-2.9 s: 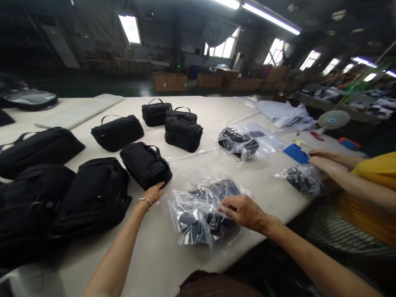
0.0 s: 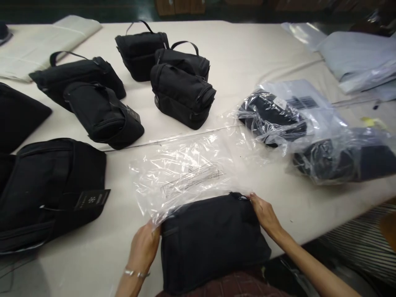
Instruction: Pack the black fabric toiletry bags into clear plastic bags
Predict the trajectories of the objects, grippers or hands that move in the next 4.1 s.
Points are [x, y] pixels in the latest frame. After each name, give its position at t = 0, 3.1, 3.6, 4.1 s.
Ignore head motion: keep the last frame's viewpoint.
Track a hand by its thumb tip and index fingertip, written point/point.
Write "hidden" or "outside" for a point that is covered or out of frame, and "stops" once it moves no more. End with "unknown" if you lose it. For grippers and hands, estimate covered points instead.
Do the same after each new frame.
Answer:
black fabric toiletry bag: [213, 241] [205, 236] [207, 237] [208, 223]
clear plastic bag: [184, 175] [201, 247] [200, 256] [203, 244]
right hand: [251, 196]/[243, 200] [267, 245]/[252, 234] [238, 285]/[234, 277] [243, 257]/[241, 250]

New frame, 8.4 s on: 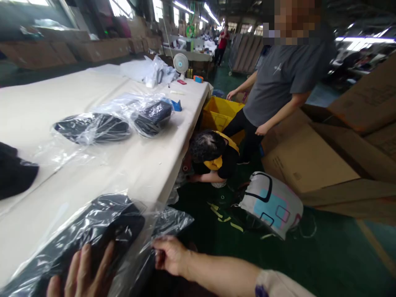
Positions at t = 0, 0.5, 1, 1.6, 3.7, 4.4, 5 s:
black fabric toiletry bag: hidden [66, 276] [57, 281] outside [53, 280] [57, 276] [37, 261]
clear plastic bag: [99, 246] [81, 293] outside outside outside [43, 293] outside
right hand: [152, 245]/[156, 245] [186, 222]/[192, 211] [85, 283]/[49, 277] [76, 260]/[75, 242] [101, 249]/[110, 243] [106, 256]/[117, 257] [85, 251]/[94, 247]

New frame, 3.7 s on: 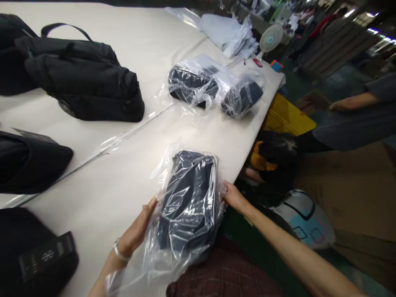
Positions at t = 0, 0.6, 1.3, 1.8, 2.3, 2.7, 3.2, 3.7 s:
black fabric toiletry bag: [189, 202] [188, 200] [179, 184] [182, 186] [191, 190] [192, 187] [190, 191] [183, 191]
clear plastic bag: [183, 214] [182, 207] [178, 206] [183, 207] [196, 213] [190, 207] [188, 207] [189, 211]
left hand: [145, 202]/[163, 195] [158, 193]/[154, 202] [157, 187]/[153, 174] [184, 217]/[181, 192] [185, 222]/[205, 201] [195, 213]/[201, 188] [182, 205]/[206, 185] [143, 218]/[140, 200]
right hand: [217, 197]/[219, 195] [215, 203]/[217, 207] [201, 192]/[202, 191] [215, 198]/[213, 196] [236, 173]/[237, 160] [215, 181]/[212, 180] [221, 192]/[221, 187] [219, 177]/[218, 180]

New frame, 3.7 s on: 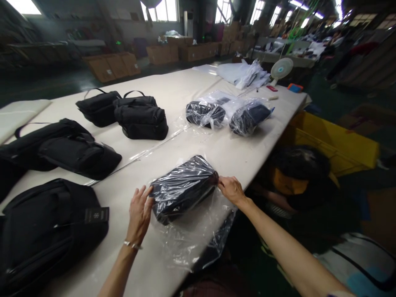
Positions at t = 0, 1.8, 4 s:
black fabric toiletry bag: [183, 188] [186, 192] [169, 195]
clear plastic bag: [186, 206] [186, 206] [175, 204]
left hand: [151, 199]/[151, 188] [164, 235]/[156, 226] [178, 220]/[192, 211]
right hand: [218, 183]/[218, 186] [216, 198]/[217, 191] [210, 191]/[212, 176]

